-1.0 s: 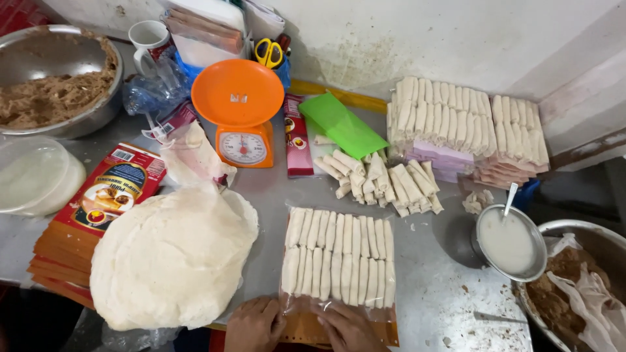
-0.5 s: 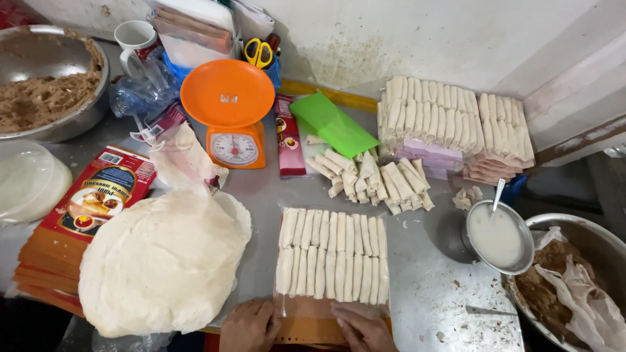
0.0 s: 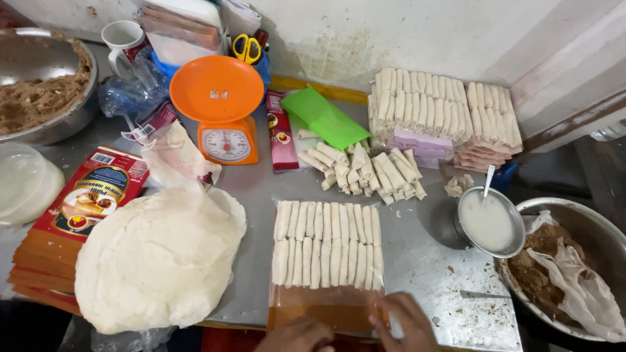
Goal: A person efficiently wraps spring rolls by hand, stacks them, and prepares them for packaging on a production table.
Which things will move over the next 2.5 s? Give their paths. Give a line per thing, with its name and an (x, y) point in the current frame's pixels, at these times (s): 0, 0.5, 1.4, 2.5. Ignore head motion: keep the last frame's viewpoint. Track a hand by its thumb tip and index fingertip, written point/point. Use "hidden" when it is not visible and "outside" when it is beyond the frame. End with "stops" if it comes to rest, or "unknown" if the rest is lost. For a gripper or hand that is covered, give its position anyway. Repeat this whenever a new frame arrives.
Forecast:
left hand: (337, 346)/(329, 342) (360, 317)/(377, 306) (324, 296)/(334, 276) (344, 306)/(354, 267)
right hand: (368, 325)/(370, 300) (385, 301)/(383, 281) (321, 309)/(319, 313) (384, 312)/(377, 303)

